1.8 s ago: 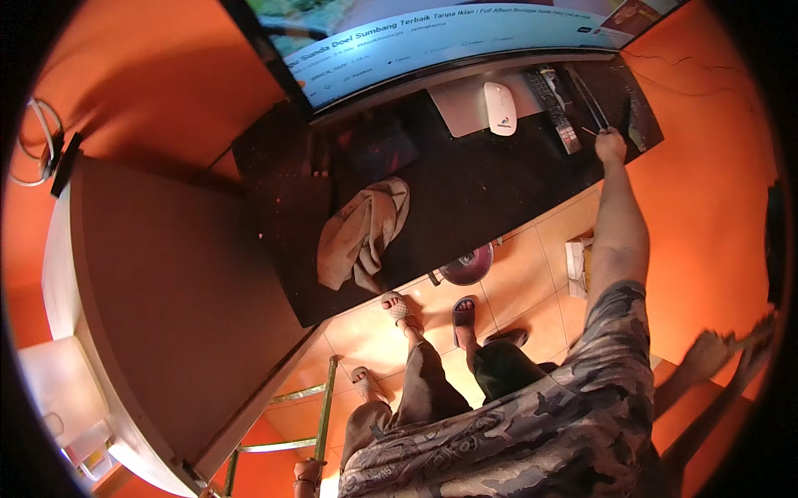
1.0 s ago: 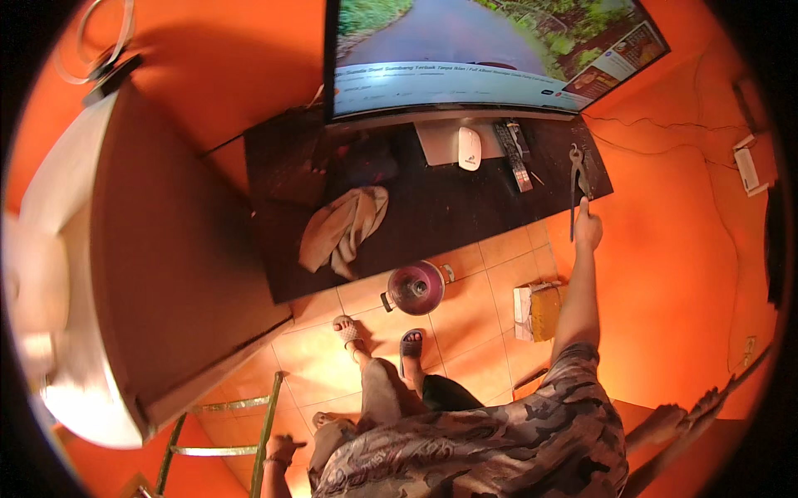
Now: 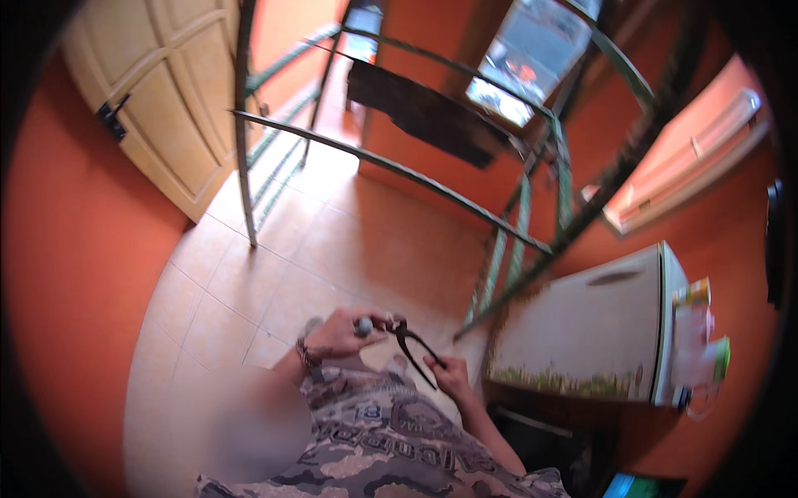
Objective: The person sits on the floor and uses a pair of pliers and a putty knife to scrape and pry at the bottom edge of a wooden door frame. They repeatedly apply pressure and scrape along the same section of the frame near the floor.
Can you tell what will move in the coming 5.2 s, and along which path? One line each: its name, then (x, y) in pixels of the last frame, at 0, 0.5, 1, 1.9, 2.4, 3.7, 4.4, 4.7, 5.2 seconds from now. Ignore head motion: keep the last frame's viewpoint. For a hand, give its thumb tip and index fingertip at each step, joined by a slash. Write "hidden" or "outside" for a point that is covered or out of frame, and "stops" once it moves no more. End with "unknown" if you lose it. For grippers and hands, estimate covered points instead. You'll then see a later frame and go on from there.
dark metal pincer pliers: (415, 349) (213, 317) (174, 205) (325, 130) (373, 93) (426, 117) (433, 119) (428, 117) (417, 100)
wide putty knife with pale green handle: (363, 326) (173, 314) (128, 266) (274, 79) (358, 44) (444, 100) (499, 88) (491, 115) (488, 105)
left hand: (383, 337)/(385, 321) (180, 300)/(184, 301) (141, 273)/(138, 276) (276, 89)/(273, 91) (355, 52)/(353, 56) (449, 102)/(448, 106) (500, 95)/(497, 91) (483, 116)/(488, 116) (450, 94)/(447, 103)
right hand: (426, 359)/(431, 366) (229, 330)/(248, 336) (176, 220)/(181, 231) (314, 133)/(319, 145) (365, 92)/(358, 97) (420, 110)/(416, 106) (429, 111)/(422, 108) (425, 107)/(417, 105) (416, 93)/(406, 91)

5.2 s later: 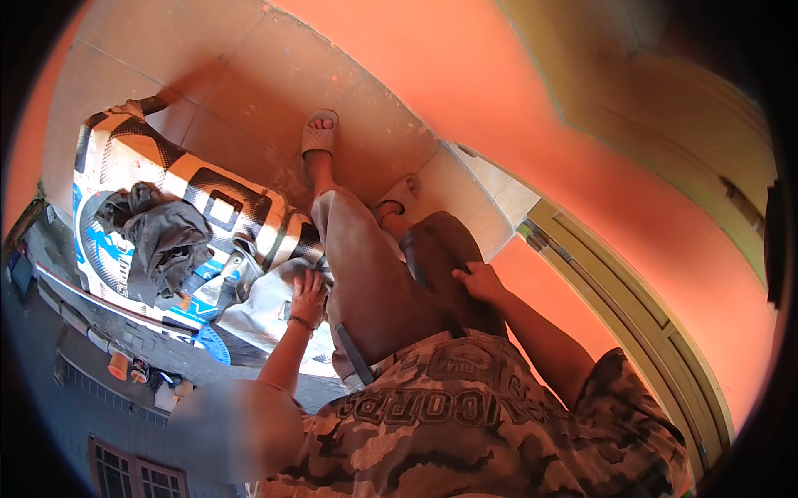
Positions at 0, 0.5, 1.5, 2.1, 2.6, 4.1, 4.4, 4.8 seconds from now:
dark metal pincer pliers: (441, 256) (444, 214) (478, 223) (526, 239) (527, 232) (528, 229) (526, 228) (512, 229)
left hand: (317, 300)/(323, 276) (293, 314)/(292, 293) (265, 285)/(269, 279) (524, 223)/(520, 214) (517, 221)/(524, 210) (518, 223)/(528, 206) (516, 222)/(526, 206) (504, 228)/(510, 215)
right hand: (453, 269)/(467, 274) (438, 226)/(434, 238) (458, 233)/(457, 232) (498, 283)/(512, 271) (492, 282)/(508, 261) (497, 280)/(508, 266) (495, 271)/(504, 260) (478, 263)/(484, 255)

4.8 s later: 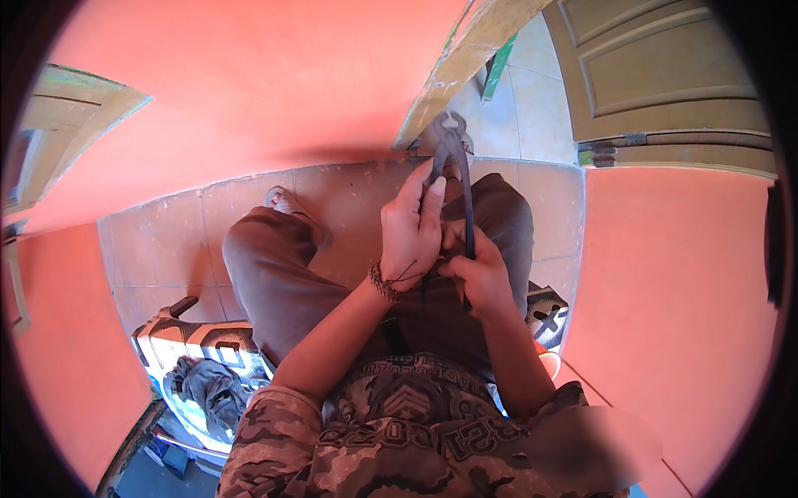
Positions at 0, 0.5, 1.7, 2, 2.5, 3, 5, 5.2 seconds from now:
dark metal pincer pliers: (453, 177) (458, 250) (439, 236) (416, 233) (395, 225) (374, 222) (277, 409) (277, 409)
grey tote bag: (294, 413) (294, 413) (294, 413) (294, 413) (294, 413) (341, 446) (349, 495) (335, 477)
left hand: (438, 187)/(434, 163) (412, 140)/(421, 82) outside outside (285, 439)/(268, 438) (367, 454)/(363, 454) outside (355, 460)/(367, 465)
right hand: (446, 260)/(445, 243) (450, 291)/(453, 283) (436, 262)/(438, 252) (430, 252)/(429, 242) (411, 230)/(409, 227) (402, 229)/(398, 228) (349, 492)/(340, 488) (363, 496)/(358, 490)

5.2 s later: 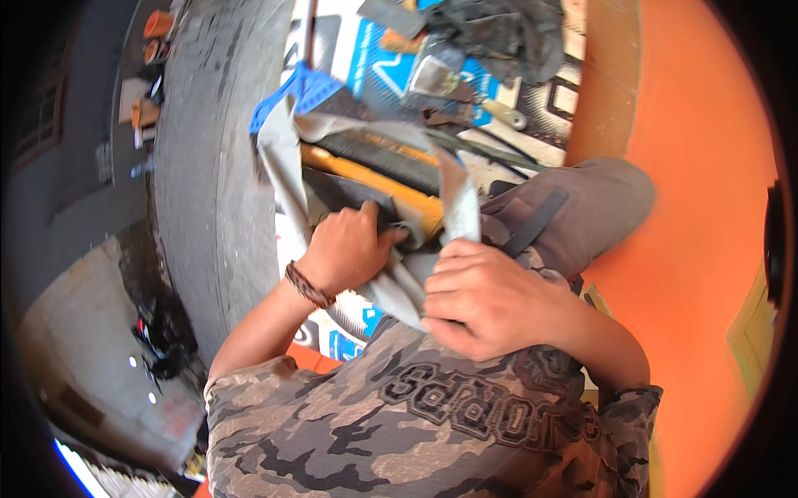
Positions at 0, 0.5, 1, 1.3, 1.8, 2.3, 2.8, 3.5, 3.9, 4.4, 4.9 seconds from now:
dark metal pincer pliers: (499, 152) (499, 152) (499, 152) (499, 152) (499, 152) (499, 152) (499, 152) (499, 152) (499, 152) (504, 158) (666, 339)
wide putty knife with pale green handle: (464, 92) (464, 92) (464, 92) (464, 92) (464, 92) (499, 95) (504, 92) (520, 56) (490, 50) stops
narrow putty knife with paint-crusted handle: hidden hidden hidden hidden hidden outside outside (477, 60) (450, 114) (457, 78) (604, 166)
grey tote bag: (368, 199) (381, 158) (351, 148) (343, 158) (335, 178) (421, 144) (421, 144) (421, 144) (408, 145) (560, 189) (560, 189)
left hand: (389, 229)/(367, 235) (411, 209)/(412, 214) (417, 161)/(417, 157) (393, 161)/(392, 155) (334, 203)/(336, 197) outside outside (461, 75)/(467, 70) (423, 117)/(444, 107) (443, 86)/(459, 69) (598, 176)/(627, 169)
right hand: (436, 324)/(451, 318) (381, 259)/(395, 258) (358, 247)/(353, 224) (357, 272)/(350, 251) (392, 257)/(377, 254) (517, 107)/(517, 92) (538, 132)/(545, 120) (523, 109)/(540, 99) (513, 124)/(518, 104) (500, 156)/(504, 134) (621, 315)/(621, 313)

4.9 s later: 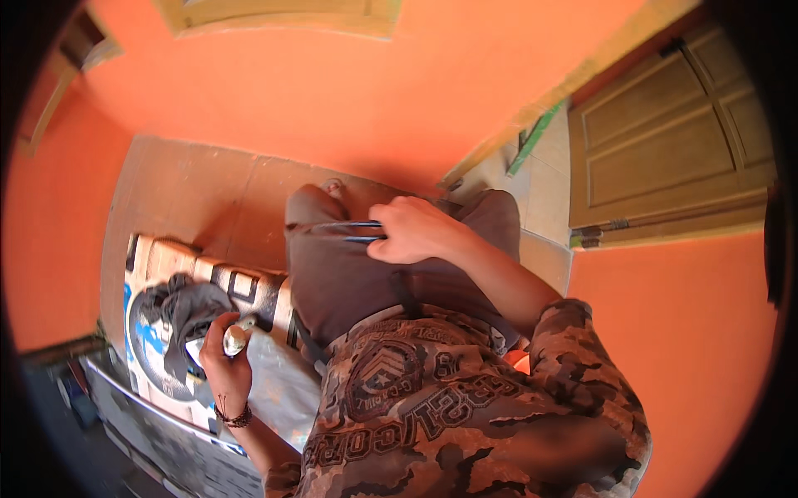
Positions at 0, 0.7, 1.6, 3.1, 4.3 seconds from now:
dark metal pincer pliers: (347, 232) (525, 225) (600, 212) (601, 191) (597, 208)
narrow putty knife with paint-crusted handle: (237, 336) (561, 172) (557, 155) (558, 145) (555, 151)
left hand: (248, 332)/(235, 316) (579, 193)/(577, 185) (584, 172)/(583, 164) (588, 163)/(583, 155) (581, 173)/(578, 167)
right hand: (382, 239)/(389, 229) (504, 245)/(499, 249) (566, 244)/(563, 243) (580, 227)/(570, 233) (574, 244)/(562, 249)

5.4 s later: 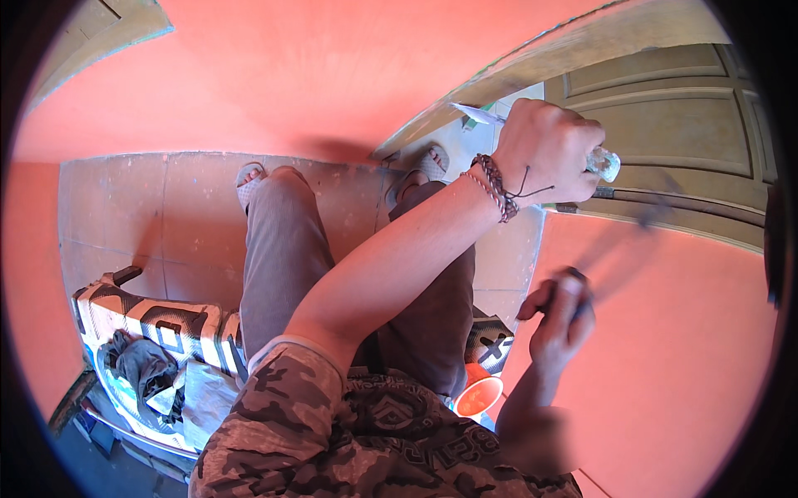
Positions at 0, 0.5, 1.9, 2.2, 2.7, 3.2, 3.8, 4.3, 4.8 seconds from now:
dark metal pincer pliers: (615, 258) (635, 259) (660, 256) (669, 251) (647, 247) (614, 247) (597, 244) (571, 240) (552, 234)
left hand: (585, 158)/(578, 152) (587, 156)/(577, 148) (576, 156)/(570, 145) (575, 155)/(571, 146) (568, 175)/(564, 162) (573, 163)/(568, 148) (580, 157)/(575, 148) (581, 137)/(580, 122) (550, 120)/(553, 115)
right hand: (572, 281)/(552, 276) (591, 279)/(566, 273) (635, 262)/(614, 249) (642, 261)/(619, 250) (622, 261)/(602, 251) (593, 264)/(574, 258) (578, 260)/(559, 257) (559, 255)/(542, 253) (538, 248)/(523, 248)

